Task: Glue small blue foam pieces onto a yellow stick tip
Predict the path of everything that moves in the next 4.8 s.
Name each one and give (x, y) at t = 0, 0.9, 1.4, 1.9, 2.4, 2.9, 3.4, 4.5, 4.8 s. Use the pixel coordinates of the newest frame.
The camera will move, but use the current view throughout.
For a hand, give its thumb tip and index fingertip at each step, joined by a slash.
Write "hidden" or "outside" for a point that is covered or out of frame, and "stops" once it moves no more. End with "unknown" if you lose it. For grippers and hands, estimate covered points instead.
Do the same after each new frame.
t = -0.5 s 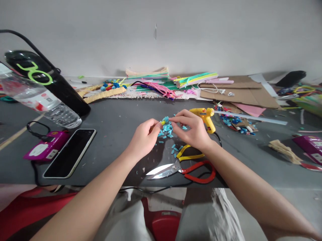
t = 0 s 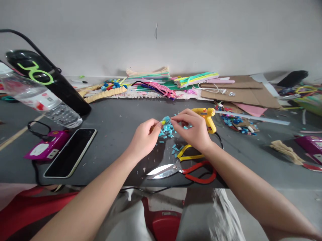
right hand: (174, 122)/(170, 121) (171, 123)/(170, 122) (176, 119)/(174, 120) (173, 120)/(172, 121) (171, 122)/(170, 122) (176, 119)/(173, 120) (171, 122)/(171, 123) (180, 118)/(185, 127) (197, 133)/(207, 138)

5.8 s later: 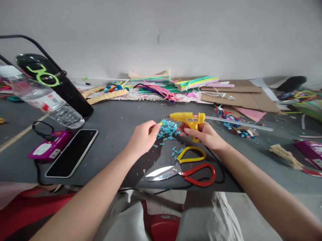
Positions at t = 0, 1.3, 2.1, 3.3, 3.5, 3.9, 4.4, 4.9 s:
yellow hot glue gun: (192, 120) (189, 125) (190, 123) (204, 116) stops
right hand: (185, 130)/(182, 129) (183, 134)/(186, 138) (184, 132)/(186, 136) (201, 136)/(214, 140) (187, 137)/(187, 138) (174, 131)/(174, 127) (173, 131)/(173, 129) (173, 126)/(174, 128)

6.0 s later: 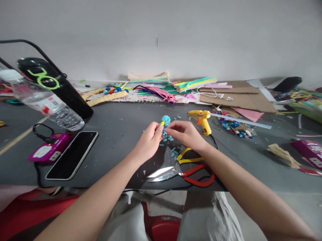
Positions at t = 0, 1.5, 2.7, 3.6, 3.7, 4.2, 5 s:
yellow hot glue gun: (202, 116) (202, 116) (202, 116) (202, 116) (202, 116) (202, 116) (197, 112)
small blue foam piece: (166, 129) (170, 124) (170, 125) (171, 124) hidden hidden hidden
right hand: (165, 131)/(167, 133) (171, 126)/(171, 128) (172, 127)/(172, 127) (174, 126)/(173, 127) (176, 124)/(175, 126) (178, 134)/(188, 139) (191, 119)/(190, 121)

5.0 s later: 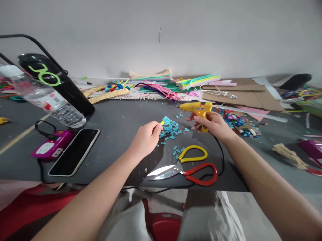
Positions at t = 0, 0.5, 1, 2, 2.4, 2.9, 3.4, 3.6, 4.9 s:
yellow hot glue gun: (200, 110) (192, 122) (191, 122) (193, 120) (199, 116) (205, 115) stops
left hand: (160, 125)/(162, 131) (160, 125)/(159, 134) (160, 126)/(159, 134) (161, 126)/(160, 134) (162, 126)/(162, 133) (158, 124)/(160, 129) (159, 124)/(156, 132) (157, 123)/(155, 131) (161, 122)/(162, 128)
right hand: (194, 117)/(192, 119) (186, 129)/(191, 137) (185, 129)/(193, 138) (187, 127)/(191, 135) (192, 122)/(198, 129) (197, 124)/(206, 126) (172, 140)/(173, 141) (161, 136)/(162, 134) (171, 125)/(181, 134)

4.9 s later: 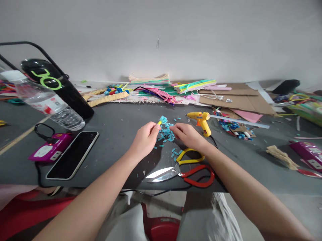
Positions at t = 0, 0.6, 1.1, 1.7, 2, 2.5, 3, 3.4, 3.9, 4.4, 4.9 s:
yellow stick with blue foam tip: (160, 123) (162, 123) (164, 123) (162, 124) (165, 126) (165, 127) (166, 128) (166, 127) (166, 127) (165, 127) (164, 124)
left hand: (160, 125)/(161, 131) (163, 126)/(161, 135) (166, 127)/(162, 137) (163, 128)/(158, 137) (164, 131)/(160, 139) (165, 132)/(159, 140) (164, 133)/(161, 140) (164, 132)/(162, 140) (165, 132)/(162, 141) (165, 131)/(163, 138) (164, 129)/(163, 137)
right hand: (170, 127)/(179, 137) (166, 133)/(166, 136) (166, 132)/(168, 135) (172, 128)/(173, 129) (170, 128)/(171, 129) (171, 127)/(173, 130) (171, 127)/(176, 129) (175, 127)/(174, 127) (171, 128)/(170, 129) (181, 119)/(183, 124) (178, 121)/(177, 123)

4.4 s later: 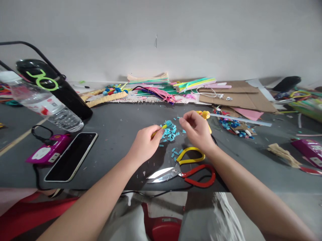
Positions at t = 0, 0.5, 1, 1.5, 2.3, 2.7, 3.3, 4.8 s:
yellow hot glue gun: (205, 115) (205, 115) (205, 115) (205, 115) (205, 115) (196, 114) (191, 129) (191, 129)
left hand: (165, 130)/(163, 138) (163, 128)/(162, 137) (165, 133)/(161, 141) (165, 134)/(161, 143) (158, 128)/(158, 135) (162, 127)/(157, 136) stops
right hand: (181, 119)/(183, 123) (178, 120)/(177, 122) (174, 131)/(170, 123) (172, 130)/(170, 127) (209, 128)/(218, 135) (190, 122)/(193, 123) (181, 137)/(175, 129) (181, 136)/(175, 130)

